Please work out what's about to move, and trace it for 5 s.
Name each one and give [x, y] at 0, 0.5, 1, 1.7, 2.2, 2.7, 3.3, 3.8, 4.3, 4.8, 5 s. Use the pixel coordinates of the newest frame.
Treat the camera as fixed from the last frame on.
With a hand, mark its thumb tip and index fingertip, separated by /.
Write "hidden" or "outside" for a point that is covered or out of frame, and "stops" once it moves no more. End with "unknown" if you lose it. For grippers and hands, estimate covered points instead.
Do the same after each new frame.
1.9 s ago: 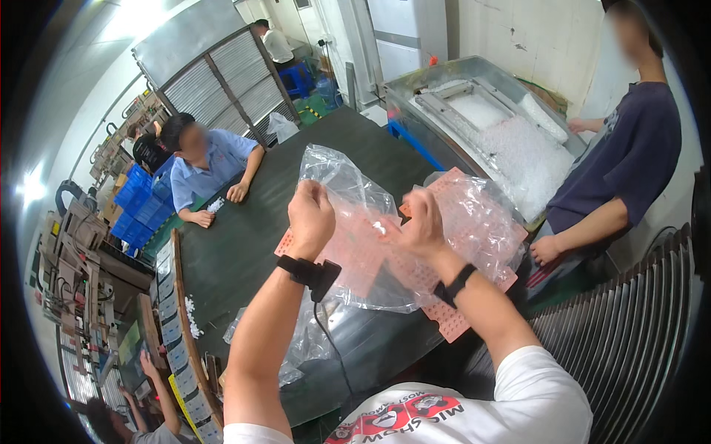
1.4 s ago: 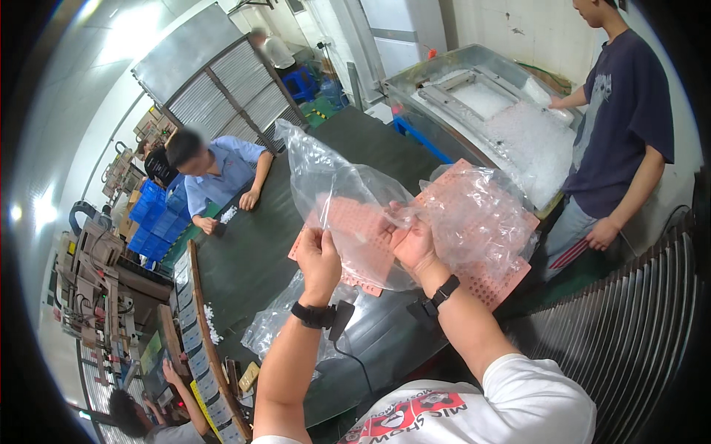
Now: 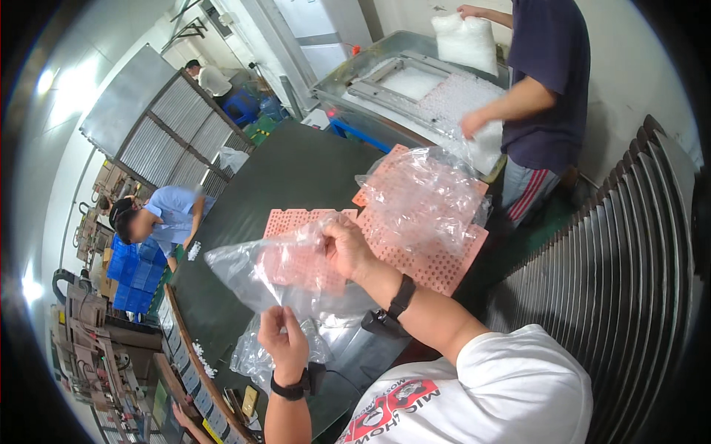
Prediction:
clear plastic bag: [291, 272] [334, 311] [332, 321] [328, 328] [328, 334] [334, 337] [334, 351] [237, 368] [232, 384] [276, 377] [291, 366]
left hand: [283, 310]/[285, 316] [303, 322]/[299, 317] [304, 328]/[303, 326] [297, 319]/[301, 322] [302, 322]/[300, 322] [312, 326]/[320, 326] [337, 343]/[336, 344] [177, 408]/[180, 409] outside [234, 406]/[224, 402] [303, 369]/[267, 358]
right hand: [322, 230]/[325, 229] [302, 309]/[303, 309] [311, 318]/[319, 323] [316, 311]/[303, 307] [316, 311]/[317, 313] [319, 320]/[318, 317] [340, 329]/[338, 331] [366, 248]/[366, 239] [311, 296]/[315, 304] [337, 318]/[337, 315] [342, 322]/[340, 319]

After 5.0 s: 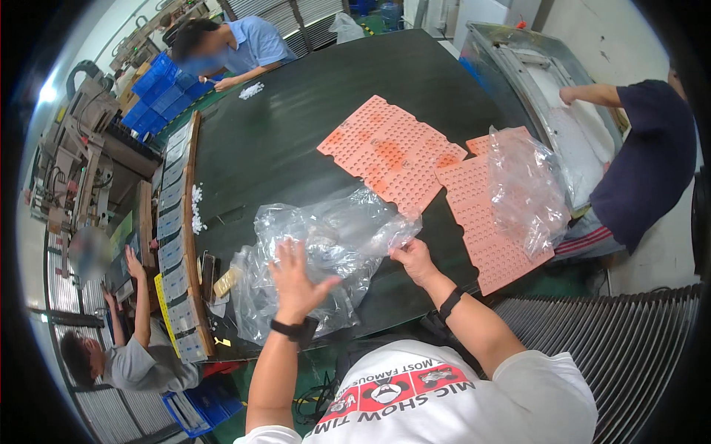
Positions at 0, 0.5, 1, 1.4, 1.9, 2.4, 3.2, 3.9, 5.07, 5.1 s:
bunch of clear plastic bags: [331, 244] [331, 244] [339, 252] [354, 190] [378, 80] [242, 170] [278, 277] [284, 274] stops
clear plastic bag: [527, 191] [527, 191] [527, 191] [527, 191] [527, 191] [527, 191] [527, 191] [531, 188] [562, 173] [560, 174]
left hand: [323, 277]/[292, 245] [316, 277]/[294, 245] [333, 250]/[304, 252] [334, 185]/[329, 180] [325, 109]/[327, 98] [218, 224]/[213, 217] [259, 300]/[251, 293] [275, 301]/[264, 294] [286, 298]/[263, 292] [284, 298]/[258, 293]
right hand: [392, 248]/[391, 244] [397, 249]/[417, 244] [357, 269]/[365, 259] [361, 249]/[359, 229] [417, 273]/[415, 266] [479, 270]/[480, 266] [549, 228]/[559, 230] [563, 211]/[563, 207] [600, 127]/[601, 124] [598, 123]/[598, 119]

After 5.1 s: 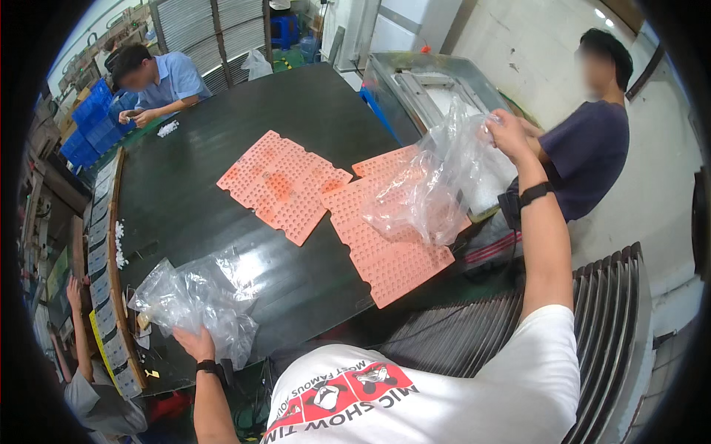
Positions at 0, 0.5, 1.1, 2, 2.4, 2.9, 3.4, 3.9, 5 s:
bunch of clear plastic bags: [198, 305] [216, 307] stops
clear plastic bag: [437, 178] [423, 146] [368, 112] [335, 117] [338, 141] [339, 167] [340, 174] [338, 157] [324, 161]
left hand: [201, 327]/[178, 323] [237, 288]/[220, 265] [287, 153]/[291, 158] [271, 109]/[274, 107] [265, 123]/[265, 124] [266, 148]/[264, 145] [262, 147]/[268, 145] [259, 130]/[257, 128] [239, 116]/[235, 124]
right hand: [487, 124]/[488, 121] [449, 47]/[446, 48] [408, 4]/[407, 7] [423, 91]/[422, 96] [423, 127]/[422, 132] [423, 146]/[421, 153] [424, 153]/[424, 158] [431, 147]/[429, 154] [414, 153]/[416, 164]

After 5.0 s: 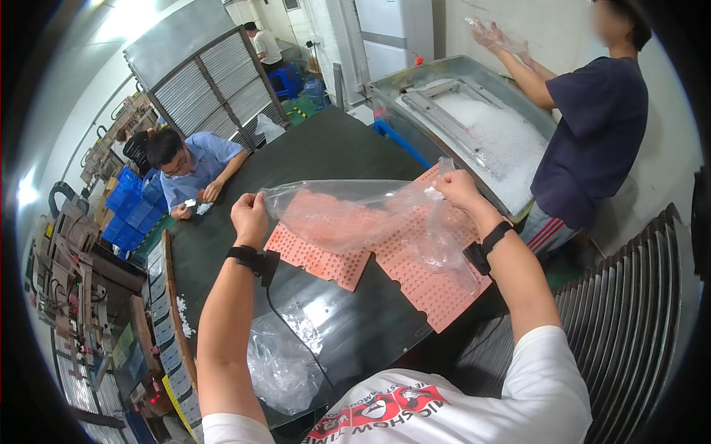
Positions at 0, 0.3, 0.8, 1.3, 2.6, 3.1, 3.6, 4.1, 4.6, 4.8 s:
clear plastic bag: [350, 213] [347, 204] [340, 208] [338, 203] [324, 190] [332, 174] [338, 154] [331, 155] [363, 171] [341, 183]
left hand: [261, 193]/[261, 200] [253, 200]/[251, 206] [248, 208]/[246, 215] [245, 197]/[248, 206] [231, 191]/[237, 199] [233, 186]/[238, 194] [240, 189]/[245, 197] [239, 199]/[242, 202] [312, 156]/[282, 129] [324, 137]/[320, 126]
right hand: [432, 180]/[438, 190] [434, 170]/[438, 178] [427, 143]/[424, 144] [420, 129]/[419, 129] [407, 110]/[409, 113] [411, 94]/[413, 95] [383, 57]/[387, 56] [397, 51]/[401, 54] [359, 86]/[362, 91] [335, 122]/[345, 102]

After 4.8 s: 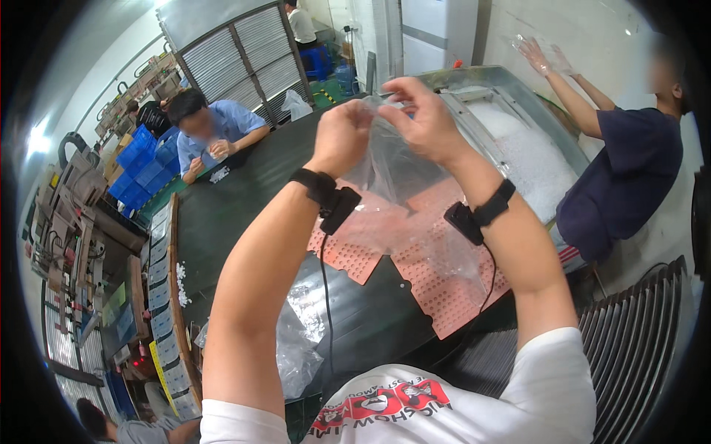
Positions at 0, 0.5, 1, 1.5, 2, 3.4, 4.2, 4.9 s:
clear plastic bag: [383, 172] [370, 175] [381, 161] [383, 216] [389, 279] [370, 285] [392, 261] [396, 217]
left hand: [373, 122]/[370, 110] [303, 113]/[308, 116] [316, 150]/[316, 129] [301, 224]/[311, 220] [311, 308]/[315, 314] [309, 331]/[316, 333] [319, 318]/[327, 320] [337, 286]/[344, 285]
right hand: [392, 109]/[402, 90] [444, 147]/[435, 149] [401, 104]/[398, 107] [442, 227]/[437, 218] [451, 230]/[454, 236] [437, 232]/[433, 228] [448, 181]/[448, 182] [455, 129]/[457, 130]

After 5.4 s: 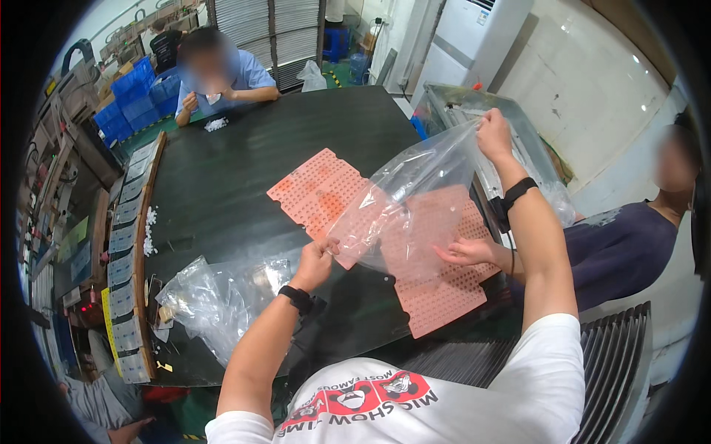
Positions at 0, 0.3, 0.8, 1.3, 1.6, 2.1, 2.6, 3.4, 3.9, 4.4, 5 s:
bunch of clear plastic bags: [220, 305] [220, 305] [220, 305] [220, 305] [220, 305] [220, 305] [220, 305] [233, 322] [319, 245] [546, 200] [585, 221]
clear plastic bag: [409, 200] [414, 188] [409, 225] [406, 220] [407, 208] [412, 185] [435, 185] hidden hidden hidden hidden
left hand: [327, 253]/[334, 254] [323, 231]/[329, 231] [372, 222]/[372, 228] [345, 215]/[342, 217] [351, 212]/[349, 215] [352, 207]/[348, 209] [369, 210]/[367, 211] [244, 345]/[228, 326] [329, 271]/[335, 245] [261, 338]/[255, 320] [253, 362]/[248, 350]
right hand: [478, 124]/[480, 125] [497, 116]/[496, 118] [450, 169]/[454, 179] [459, 189]/[463, 192] [459, 165]/[464, 168] [464, 137]/[470, 140] [497, 150]/[499, 148] [465, 221]/[474, 192] [330, 273]/[328, 236] [555, 206]/[549, 201] [576, 237]/[563, 235]

